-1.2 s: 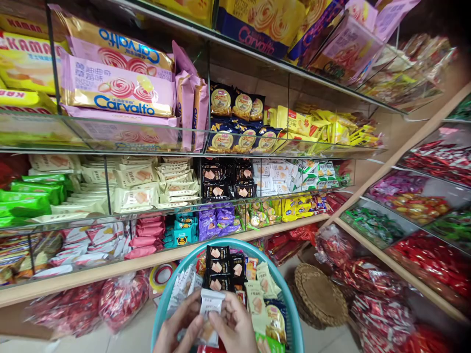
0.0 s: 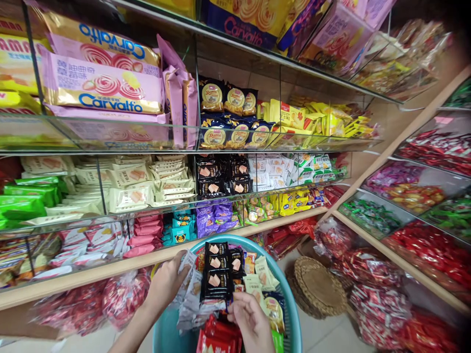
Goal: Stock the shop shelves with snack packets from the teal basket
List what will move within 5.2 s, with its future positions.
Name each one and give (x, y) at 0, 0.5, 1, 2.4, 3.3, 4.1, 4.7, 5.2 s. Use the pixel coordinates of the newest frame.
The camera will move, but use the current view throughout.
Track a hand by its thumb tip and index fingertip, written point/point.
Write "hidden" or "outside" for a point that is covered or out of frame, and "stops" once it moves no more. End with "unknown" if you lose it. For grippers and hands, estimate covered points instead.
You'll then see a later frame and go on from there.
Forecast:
bunch of white snack packets: (191, 305) (191, 305) (191, 305) (188, 297) (187, 293) stops
left hand: (186, 264)/(186, 253) (187, 264)/(188, 255) (191, 263)/(193, 257) (186, 271)/(190, 259) (192, 257)/(195, 254) (195, 253)/(193, 257) (195, 255)/(197, 252) (196, 257)/(198, 252)
right hand: (238, 303)/(233, 298) (236, 306)/(230, 301) (237, 307)/(230, 305) (189, 306)/(189, 295) (186, 310)/(186, 294) stops

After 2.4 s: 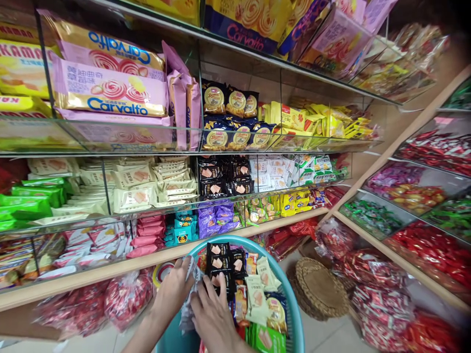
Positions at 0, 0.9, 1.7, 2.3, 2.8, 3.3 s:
left hand: (189, 271)/(192, 259) (194, 257)/(197, 254) (197, 254)/(195, 257) (197, 256)/(198, 253) (198, 257)/(200, 253) (200, 257)/(202, 252)

